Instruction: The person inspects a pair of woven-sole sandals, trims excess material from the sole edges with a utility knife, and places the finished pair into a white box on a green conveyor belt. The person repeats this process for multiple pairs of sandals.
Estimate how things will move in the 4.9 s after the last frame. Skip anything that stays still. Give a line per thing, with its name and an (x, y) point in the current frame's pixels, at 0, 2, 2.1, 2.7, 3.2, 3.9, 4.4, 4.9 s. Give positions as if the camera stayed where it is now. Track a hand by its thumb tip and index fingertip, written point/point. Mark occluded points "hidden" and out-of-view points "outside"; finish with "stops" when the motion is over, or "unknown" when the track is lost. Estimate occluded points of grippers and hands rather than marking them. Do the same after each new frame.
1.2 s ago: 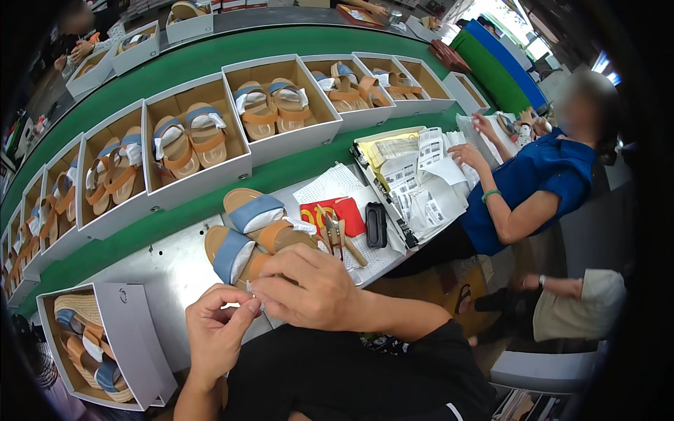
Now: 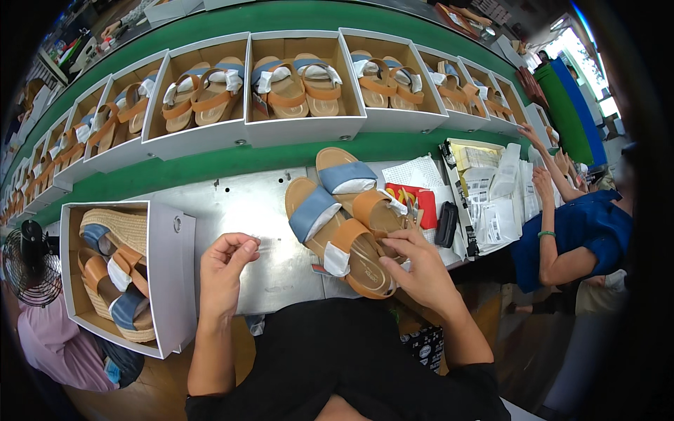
pair of blue and tan wedge sandals: (345, 221) (358, 262) (357, 263) (343, 259) (334, 257) (331, 271) (342, 274) (448, 218)
left hand: (250, 242)/(253, 241) (353, 246)/(350, 241) (353, 248)/(349, 242) (314, 238)/(315, 236) (324, 252)/(322, 243) (321, 261)/(309, 169) (331, 281)/(332, 190) (363, 226)/(338, 108)

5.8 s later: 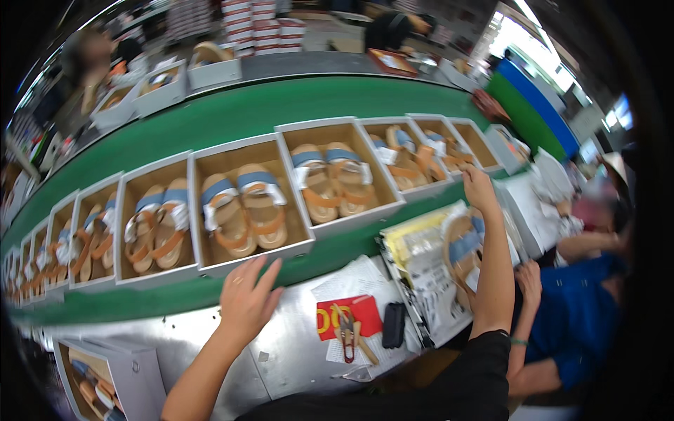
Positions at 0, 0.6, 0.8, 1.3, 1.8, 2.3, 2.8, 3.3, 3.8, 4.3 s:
wedge sandal with hang tag: (441, 151) (441, 151) (441, 151) (441, 151) (441, 151) (317, 145) (387, 229) (352, 261) (341, 275) (265, 342)
blue and tan wedge sandal: (459, 154) (459, 154) (459, 154) (459, 154) (327, 169) (355, 136) (308, 231) (280, 286) (280, 300) (302, 326)
white shoe box: (447, 147) (448, 148) (431, 154) (318, 175) stops
white shoe box: (250, 205) (252, 210) (240, 209) (134, 232) (96, 243) stops
left hand: (277, 293)/(276, 264) (310, 256)/(308, 255) (294, 259)/(294, 257) (159, 288)/(154, 276) (252, 307)/(248, 295) (292, 335)/(284, 317) (301, 363)/(292, 340) (269, 389)/(248, 372) (273, 379)/(244, 344) (251, 387)/(239, 361)
right hand: (464, 180)/(463, 171) (441, 166)/(442, 161) (452, 172)/(453, 165) (349, 188)/(352, 191) (317, 175)/(327, 179) (348, 162)/(350, 158) (382, 268)/(362, 248) (352, 312)/(325, 291) (345, 328)/(317, 309) (296, 384)/(294, 367)

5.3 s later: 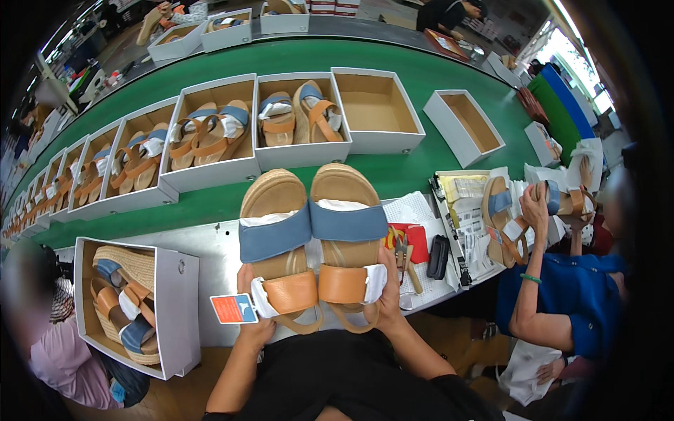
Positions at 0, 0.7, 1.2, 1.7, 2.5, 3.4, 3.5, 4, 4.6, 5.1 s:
wedge sandal with hang tag: (278, 247) (275, 281) (276, 293) (260, 283) (263, 274) (281, 218) (286, 218) (277, 237) (271, 288) (281, 287)
blue and tan wedge sandal: (349, 244) (351, 272) (363, 277) (355, 266) (338, 273) (358, 210) (342, 217) (335, 238) (350, 267) (349, 272)
left hand: (285, 296)/(256, 261) (245, 290)/(282, 275) (237, 290)/(287, 288) (227, 303)/(248, 273) (253, 299)/(234, 258) (251, 248)/(272, 226) (260, 252)/(283, 232) (251, 265)/(279, 246) (273, 301)/(263, 256) (276, 295)/(262, 252)
right hand: (353, 286)/(377, 241) (373, 280)/(332, 277) (385, 275)/(339, 283) (390, 281)/(356, 265) (365, 280)/(365, 245) (384, 246)/(363, 226) (362, 255)/(337, 242) (355, 268)/(325, 256) (363, 301)/(362, 234) (358, 287)/(354, 237)

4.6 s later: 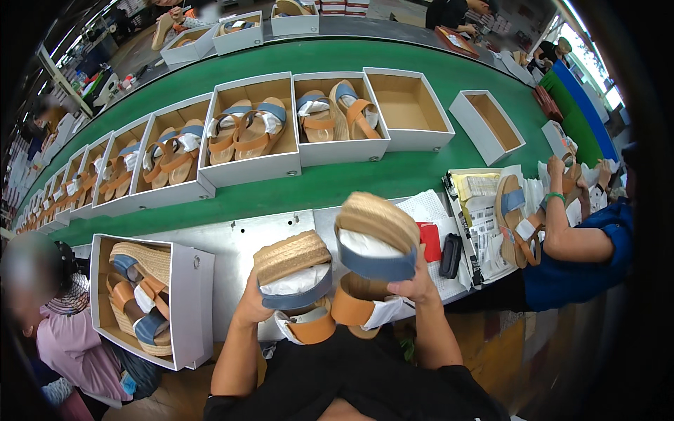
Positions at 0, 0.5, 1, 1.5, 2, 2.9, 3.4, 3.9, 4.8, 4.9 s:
wedge sandal with hang tag: (295, 282) (303, 281) (271, 261) (284, 222) (292, 308) (305, 312) (307, 313) (293, 314) (289, 312) (294, 316)
blue and tan wedge sandal: (374, 258) (373, 264) (339, 244) stops
tan rubber cleaning block: hidden hidden (420, 250) (442, 243) (333, 297) (333, 270) (340, 288) (331, 314) (317, 313) (321, 294)
left hand: (297, 293)/(287, 250) (299, 288)/(287, 247) (230, 279)/(259, 265) (294, 235)/(253, 208) (305, 306)/(276, 254) (325, 328)/(300, 276) (327, 325)/(301, 271) (311, 324)/(284, 273) (310, 322)/(283, 271) (315, 325)/(288, 273)
right hand: (385, 293)/(384, 228) (380, 280)/(376, 232) (414, 251)/(416, 242) (450, 236)/(453, 227) (318, 294)/(326, 282) (319, 265)/(319, 253) (320, 285)/(328, 273) (314, 309)/(318, 302) (306, 303)/(305, 296) (305, 287)/(304, 276)

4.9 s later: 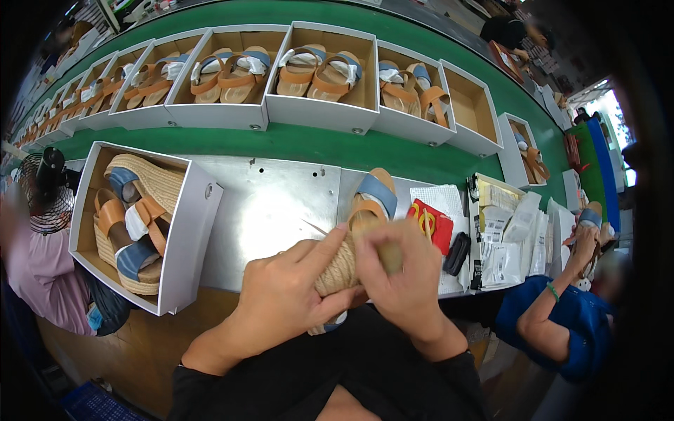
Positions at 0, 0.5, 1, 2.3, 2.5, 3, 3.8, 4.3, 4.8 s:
wedge sandal with hang tag: (334, 274) (318, 271) (305, 265) (287, 265) (294, 275) (302, 274) (317, 283) stops
tan rubber cleaning block: (385, 253) (372, 250) (422, 210) (416, 241) stops
red thread snips: (432, 243) (432, 243) (432, 243) (432, 243) (422, 249) (415, 248) (393, 330) (374, 329) (383, 322)
left hand: (354, 288)/(339, 223) (329, 280)/(315, 214) (275, 217)/(282, 209) (271, 216)/(271, 182) (294, 228)/(290, 196) (324, 226)/(316, 198) (342, 255)/(353, 210) (345, 258)/(351, 213) (341, 259)/(344, 213)
right hand: (359, 242)/(367, 229) (347, 249)/(357, 241) (401, 210)/(423, 192) (428, 259)/(438, 252) (415, 264)/(420, 258) (428, 254)/(428, 242) (410, 272)/(405, 228) (370, 281)/(374, 269) (362, 284)/(365, 272)

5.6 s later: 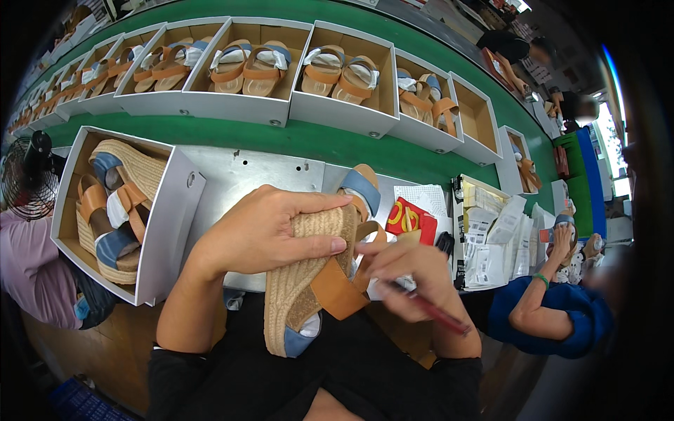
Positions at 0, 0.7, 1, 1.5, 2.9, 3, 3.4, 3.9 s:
wedge sandal with hang tag: (312, 276) (294, 209) (290, 193) (289, 199) (320, 210) (318, 210) (361, 199) (499, 232)
blue and tan wedge sandal: (360, 193) (348, 220) (350, 208) (366, 212) (359, 212) (357, 202) (363, 209) (459, 201)
red thread snips: (427, 305) (392, 251) stops
left hand: (333, 246)/(339, 203) (286, 259)/(259, 233) (274, 208)/(284, 202) (269, 226)/(283, 208) (316, 251)/(308, 224) (317, 256)/(308, 226) (290, 246)/(285, 225) (273, 225)/(268, 204)
right hand: (376, 276)/(381, 263) (338, 254)/(351, 232) (361, 226)/(346, 215) (383, 248)/(353, 223) (387, 240)/(394, 226) (356, 234)/(369, 223) (397, 225)/(395, 212) (451, 216)/(445, 200)

